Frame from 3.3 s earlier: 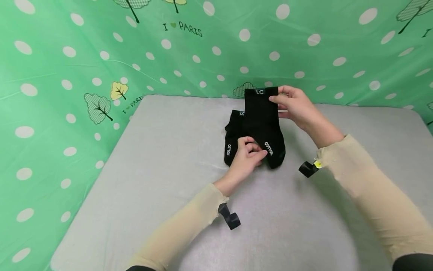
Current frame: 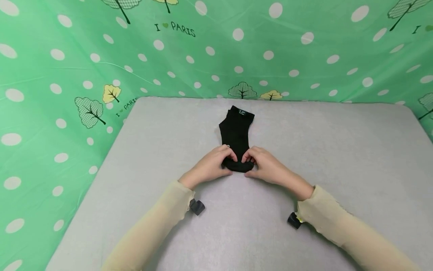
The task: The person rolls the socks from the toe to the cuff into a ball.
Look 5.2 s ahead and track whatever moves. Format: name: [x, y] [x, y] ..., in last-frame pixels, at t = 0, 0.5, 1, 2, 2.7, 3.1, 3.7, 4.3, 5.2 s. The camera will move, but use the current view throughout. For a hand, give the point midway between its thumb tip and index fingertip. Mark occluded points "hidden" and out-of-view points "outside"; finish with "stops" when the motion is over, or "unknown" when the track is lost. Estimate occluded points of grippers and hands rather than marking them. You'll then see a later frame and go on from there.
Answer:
left hand: [232, 168] [233, 162] [233, 158] [227, 162] [225, 158] [222, 156] [222, 153] [222, 156] [228, 154]
right hand: [243, 169] [243, 163] [246, 159] [249, 162] [248, 158] [247, 159] [248, 156] [244, 159] [251, 154]

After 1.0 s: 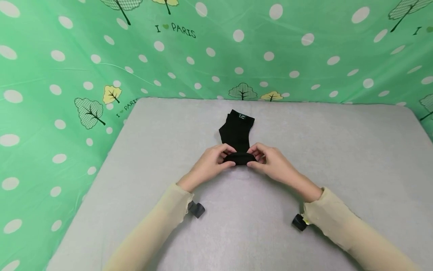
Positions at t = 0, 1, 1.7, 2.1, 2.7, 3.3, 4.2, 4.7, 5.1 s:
left hand: [233, 159] [227, 163] [225, 159] [222, 157] [223, 154] [222, 157] [228, 155] [229, 146] [231, 146]
right hand: [246, 160] [249, 163] [248, 159] [247, 160] [248, 157] [244, 160] [252, 155] [254, 151] [253, 150]

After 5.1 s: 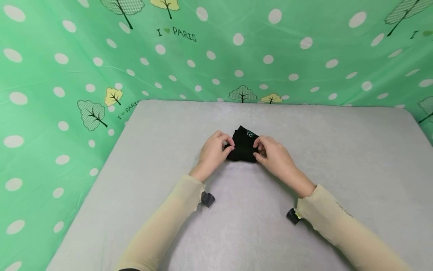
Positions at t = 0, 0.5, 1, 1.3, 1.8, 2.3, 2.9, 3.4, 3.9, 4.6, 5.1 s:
black ankle sock: [244, 147] [243, 147] [246, 148] [247, 153] [247, 152] [247, 151] [251, 151] [253, 152] [247, 147] [253, 152] [255, 151]
black ankle sock: [242, 147] [242, 147] [245, 148] [245, 153] [245, 152] [246, 151] [251, 151] [253, 152] [247, 147] [253, 152] [255, 151]
left hand: [231, 147] [232, 152] [233, 151] [234, 151] [236, 147] [235, 145] [244, 148] [248, 152] [250, 146] stops
right hand: [253, 152] [251, 156] [254, 154] [257, 155] [259, 153] [259, 149] [259, 150] [257, 149] [261, 144] [264, 149] [264, 148]

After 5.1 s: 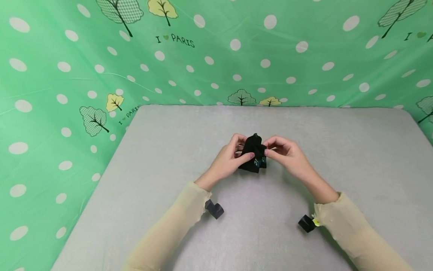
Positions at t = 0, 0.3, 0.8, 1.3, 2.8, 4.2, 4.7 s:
black ankle sock: [253, 153] [252, 150] [258, 150] [260, 156] [263, 158] [250, 143] [244, 138]
black ankle sock: [253, 153] [252, 150] [258, 150] [260, 156] [263, 158] [250, 143] [244, 138]
left hand: [250, 148] [247, 148] [254, 150] [256, 146] [260, 156] [232, 144] [236, 135]
right hand: [262, 150] [260, 150] [263, 148] [266, 152] [265, 147] [269, 137] [263, 139]

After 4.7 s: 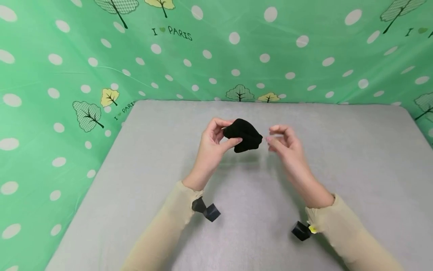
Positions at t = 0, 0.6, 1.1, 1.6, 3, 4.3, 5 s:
black ankle sock: [244, 135] [252, 139] [249, 141] [249, 140] [251, 139] [250, 147] [253, 150]
black ankle sock: [244, 135] [252, 139] [249, 141] [249, 140] [251, 139] [250, 147] [253, 150]
left hand: [235, 132] [243, 130] [246, 134] [245, 134] [238, 135] [250, 139] [250, 150]

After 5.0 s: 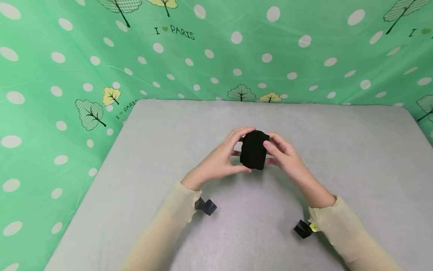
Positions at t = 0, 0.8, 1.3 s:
black ankle sock: [254, 150] [257, 137] [261, 130]
black ankle sock: [254, 150] [257, 137] [261, 130]
left hand: [252, 150] [254, 137] [259, 128]
right hand: [259, 140] [258, 137] [261, 129]

